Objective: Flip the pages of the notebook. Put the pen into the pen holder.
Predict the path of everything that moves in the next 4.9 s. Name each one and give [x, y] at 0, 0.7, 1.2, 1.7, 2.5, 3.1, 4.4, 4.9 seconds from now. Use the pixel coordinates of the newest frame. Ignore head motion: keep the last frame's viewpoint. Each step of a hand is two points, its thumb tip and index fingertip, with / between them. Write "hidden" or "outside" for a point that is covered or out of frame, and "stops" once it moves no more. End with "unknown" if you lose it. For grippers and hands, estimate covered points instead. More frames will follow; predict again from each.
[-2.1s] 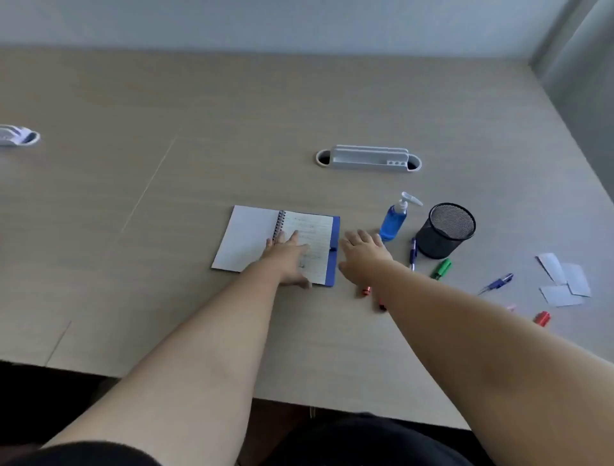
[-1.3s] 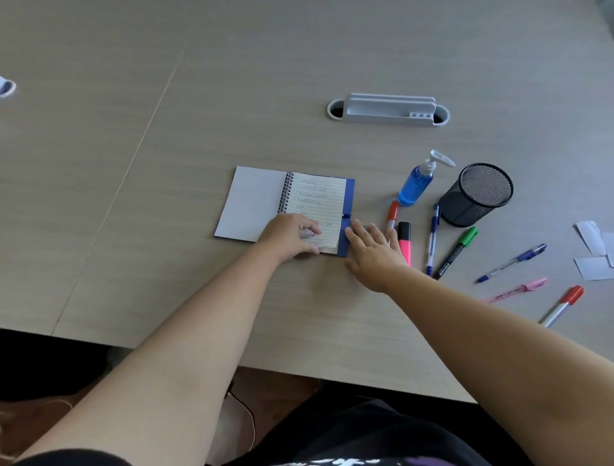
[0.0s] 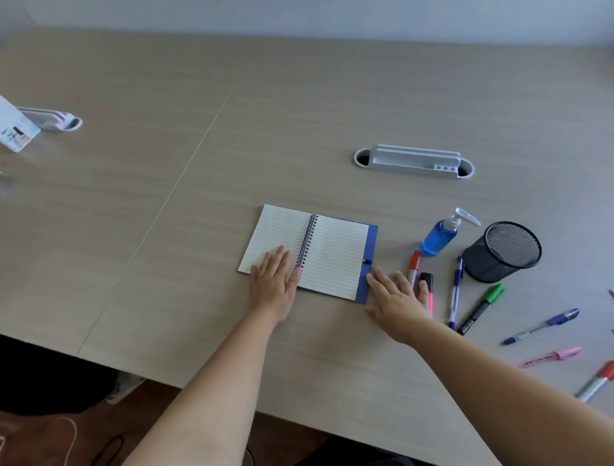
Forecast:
orange-capped marker: [413, 271] [413, 271] [422, 282] [425, 275] [532, 234] [574, 242] stops
pink highlighter with black cap: [427, 292] [427, 292] [433, 305] [478, 296] [561, 252] [558, 236] stops
blue ballpoint pen: [456, 292] [456, 292] [456, 292] [456, 292] [456, 292] [470, 295] [548, 245] [584, 229]
green-capped black marker: [481, 308] [481, 308] [481, 308] [481, 308] [481, 308] [491, 314] [594, 252] [594, 252]
blue ballpoint pen: [541, 327] [541, 327] [541, 327] [541, 327] [541, 327] [541, 327] [541, 327] [567, 324]
pink pen: [551, 357] [551, 357] [551, 357] [551, 357] [551, 357] [551, 357] [551, 357] [558, 369]
left hand: [296, 269]/[287, 251] [376, 294]/[374, 273] [414, 295]/[404, 278] [417, 291]/[419, 281] [531, 244]/[521, 236] [470, 296]/[456, 290] [516, 239]/[514, 223] [550, 336]/[545, 323]
right hand: [369, 300]/[370, 270] [432, 298]/[427, 287] [425, 302]/[435, 295] [459, 304]/[466, 302] [547, 250]/[547, 245] [489, 290]/[503, 291] [603, 276]/outside [549, 344]/[577, 335]

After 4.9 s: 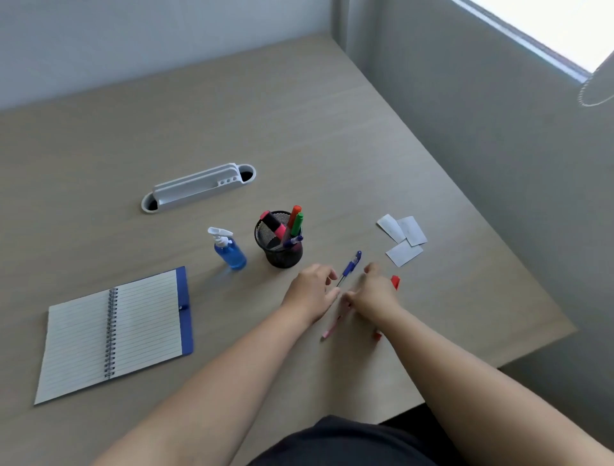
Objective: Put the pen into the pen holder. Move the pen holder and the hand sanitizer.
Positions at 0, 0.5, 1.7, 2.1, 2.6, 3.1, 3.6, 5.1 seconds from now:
blue ballpoint pen: [345, 273] [316, 280] [133, 197] stops
pink pen: [338, 320] [354, 298] [152, 210] stops
red-capped white marker: [387, 306] [387, 306] [387, 306] [378, 316] [324, 242] [289, 224] [163, 188] [163, 188]
black mesh pen holder: [280, 240] [280, 240] [280, 240] [280, 240] [279, 242] [279, 242] [286, 237] [162, 217]
left hand: [339, 289]/[335, 279] [305, 300]/[311, 289] [283, 268]/[259, 232] [288, 264]/[254, 232] [291, 246]/[253, 222] [286, 249]/[263, 225] [293, 251]/[270, 229] [145, 222]/[132, 213]
right hand: [346, 294]/[365, 272] [358, 284]/[371, 265] [317, 209]/[316, 196] [378, 300]/[387, 287] [324, 238]/[327, 213] [293, 214]/[291, 198] [297, 245]/[302, 220] [193, 212]/[170, 203]

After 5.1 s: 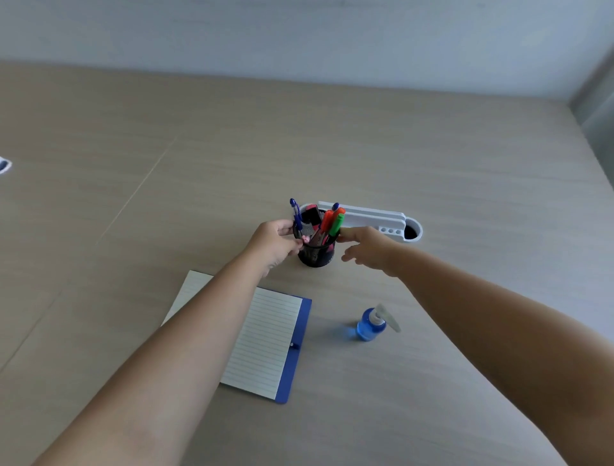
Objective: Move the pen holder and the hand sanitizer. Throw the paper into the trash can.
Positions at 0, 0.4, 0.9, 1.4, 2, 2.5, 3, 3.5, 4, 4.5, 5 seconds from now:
blue hand sanitizer pump bottle: [371, 324] [371, 324] [372, 324] [385, 304] [386, 236] [384, 231] stops
left hand: [304, 244]/[295, 226] [312, 241]/[299, 223] [347, 318]/[352, 295] [361, 321]/[350, 288] [363, 317]/[351, 280] [363, 317]/[352, 280] [367, 322]/[354, 288] [497, 408]/[505, 371] [595, 423]/[587, 374] [588, 426]/[602, 401] [599, 425]/[606, 406]
right hand: [351, 256]/[332, 234] [358, 257]/[340, 224] [398, 345]/[374, 315] [379, 316]/[384, 290] [377, 241]/[391, 230] [377, 237]/[391, 223] [414, 299]/[431, 277] outside outside outside outside

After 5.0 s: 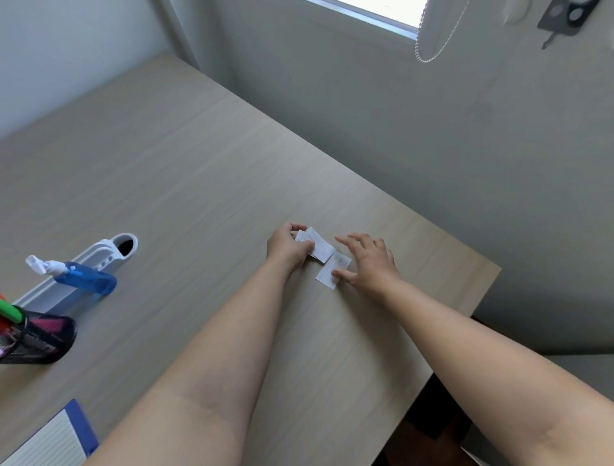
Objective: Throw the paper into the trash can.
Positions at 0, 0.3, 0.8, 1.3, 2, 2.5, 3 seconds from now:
white paper slips: [316, 245] [305, 248] [302, 260] [294, 262] [450, 319] [482, 388] [430, 386]
white paper slip: [333, 270] [329, 266] [326, 265] [331, 263] [484, 348] [506, 409] [448, 392]
left hand: [311, 245]/[307, 230] [300, 249]/[294, 234] [297, 260]/[294, 248] [287, 263]/[281, 249] [455, 326]/[449, 313] [486, 384]/[479, 364] [435, 380]/[424, 367]
right hand: [333, 270]/[339, 236] [317, 280]/[341, 248] [318, 278]/[335, 255] [323, 278]/[330, 244] [482, 328]/[476, 327] [504, 407]/[503, 386] [457, 401]/[458, 381]

